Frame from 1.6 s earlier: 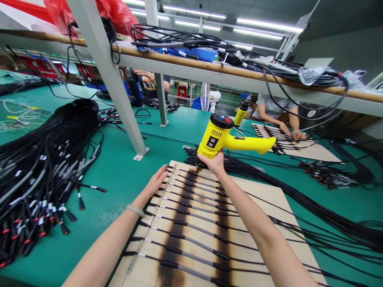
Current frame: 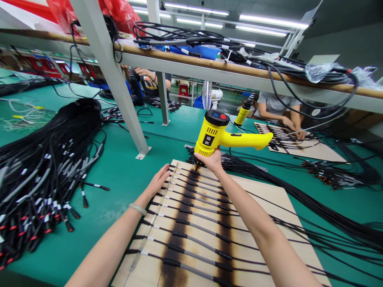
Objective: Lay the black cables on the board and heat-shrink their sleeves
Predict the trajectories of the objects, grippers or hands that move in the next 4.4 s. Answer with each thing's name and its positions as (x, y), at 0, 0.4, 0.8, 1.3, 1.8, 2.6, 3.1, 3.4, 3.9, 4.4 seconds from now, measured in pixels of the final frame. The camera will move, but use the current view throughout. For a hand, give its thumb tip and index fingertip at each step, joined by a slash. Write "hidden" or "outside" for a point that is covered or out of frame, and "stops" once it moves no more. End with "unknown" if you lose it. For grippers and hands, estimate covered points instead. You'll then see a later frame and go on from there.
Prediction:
yellow heat gun: (216, 136) (215, 136) (214, 136) (213, 137) (212, 137) (211, 138) (221, 144) (218, 143) (215, 143) (214, 142)
right hand: (194, 154)/(199, 145) (193, 153)/(198, 145) (193, 153)/(199, 142) (192, 154)/(197, 144) (191, 154)/(197, 145) (190, 155)/(196, 144) (197, 162)/(202, 154) (195, 162)/(199, 152) (192, 161)/(196, 152) (191, 161)/(195, 153)

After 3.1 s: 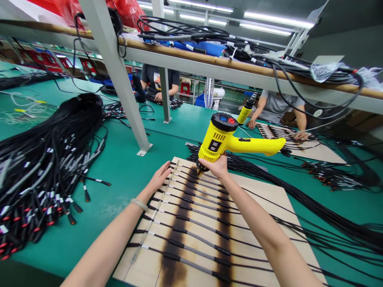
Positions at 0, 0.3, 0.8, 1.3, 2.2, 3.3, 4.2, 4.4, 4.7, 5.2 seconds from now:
yellow heat gun: (223, 142) (220, 141) (217, 141) (216, 140) (213, 140) (213, 140) (215, 139) (220, 145) (225, 149) (220, 148)
left hand: (172, 168)/(171, 161) (172, 168)/(171, 161) (172, 168)/(170, 161) (171, 168)/(171, 161) (172, 168)/(171, 161) (172, 168)/(171, 161) (171, 168)/(171, 161) (172, 168)/(171, 160) (167, 174)/(165, 165) (167, 177)/(168, 168)
right hand: (199, 160)/(203, 152) (196, 159)/(201, 150) (194, 158)/(198, 150) (193, 158)/(197, 150) (190, 159)/(196, 148) (191, 159)/(196, 148) (193, 156)/(199, 145) (196, 163)/(201, 151) (199, 167)/(205, 156) (195, 166)/(201, 157)

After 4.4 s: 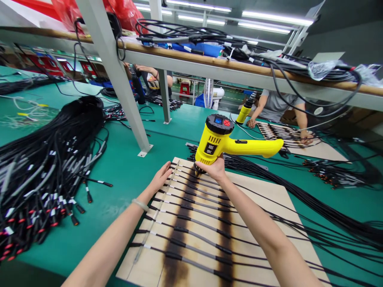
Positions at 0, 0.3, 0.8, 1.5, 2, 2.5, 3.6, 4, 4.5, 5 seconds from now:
yellow heat gun: (220, 144) (224, 149) (219, 148) (215, 146) (214, 145) (213, 145) (211, 146) (211, 146) (223, 155) (220, 154)
left hand: (172, 169)/(171, 161) (168, 175)/(166, 165) (168, 177)/(169, 168) stops
right hand: (195, 163)/(200, 151) (199, 167)/(204, 156) (195, 166)/(201, 157) (192, 165)/(195, 156) (190, 164)/(195, 152) (190, 164)/(194, 152) (188, 165)/(193, 155) (188, 165)/(194, 152) (197, 175)/(202, 166) (194, 174)/(197, 166)

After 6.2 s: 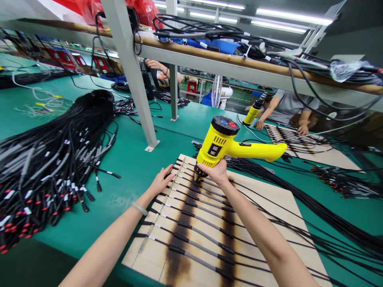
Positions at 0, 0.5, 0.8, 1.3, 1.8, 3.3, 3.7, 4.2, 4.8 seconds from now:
yellow heat gun: (224, 147) (223, 148) (221, 149) (221, 149) (221, 150) (233, 161) (228, 158) (224, 155) (221, 157)
right hand: (198, 165)/(203, 152) (196, 165)/(202, 151) (196, 166)/(201, 152) (195, 168)/(199, 158) (194, 169)/(199, 158) (203, 179)/(207, 169) (199, 177)/(204, 167) (195, 176)/(200, 165) (193, 177)/(198, 165)

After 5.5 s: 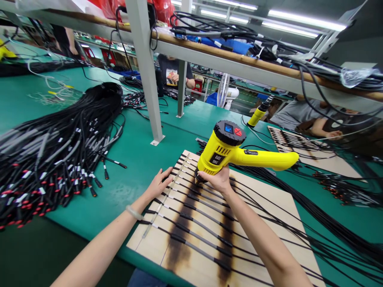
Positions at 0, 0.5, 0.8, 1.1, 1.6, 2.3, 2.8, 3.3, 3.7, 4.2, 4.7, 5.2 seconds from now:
yellow heat gun: (227, 155) (236, 161) (236, 162) (234, 162) (230, 160) (228, 155) (227, 157) (226, 159) (230, 162) (240, 170) (233, 167) (227, 164)
left hand: (173, 177)/(175, 168) (173, 177)/(175, 168) (174, 176)/(175, 168) (174, 176)/(175, 168) (173, 176)/(175, 168) (173, 177)/(175, 168) (173, 177)/(174, 168) (173, 177)/(174, 168) (173, 176)/(175, 168) (168, 182)/(167, 172) (166, 190)/(169, 178) (166, 190)/(169, 178)
right hand: (198, 171)/(204, 161) (206, 180)/(212, 167) (204, 180)/(210, 168) (203, 180)/(208, 165) (199, 178)/(205, 165) (197, 174)/(204, 164) (197, 175)/(204, 165) (196, 178)/(204, 165) (199, 180)/(206, 166) (206, 188)/(214, 172) unknown

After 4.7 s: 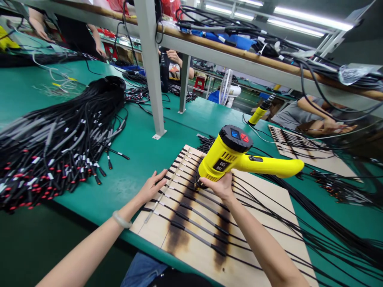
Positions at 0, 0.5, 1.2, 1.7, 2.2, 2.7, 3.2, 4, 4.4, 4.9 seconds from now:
yellow heat gun: (232, 159) (225, 156) (225, 155) (223, 157) (222, 159) (223, 159) (225, 158) (229, 148) (233, 141) (234, 133)

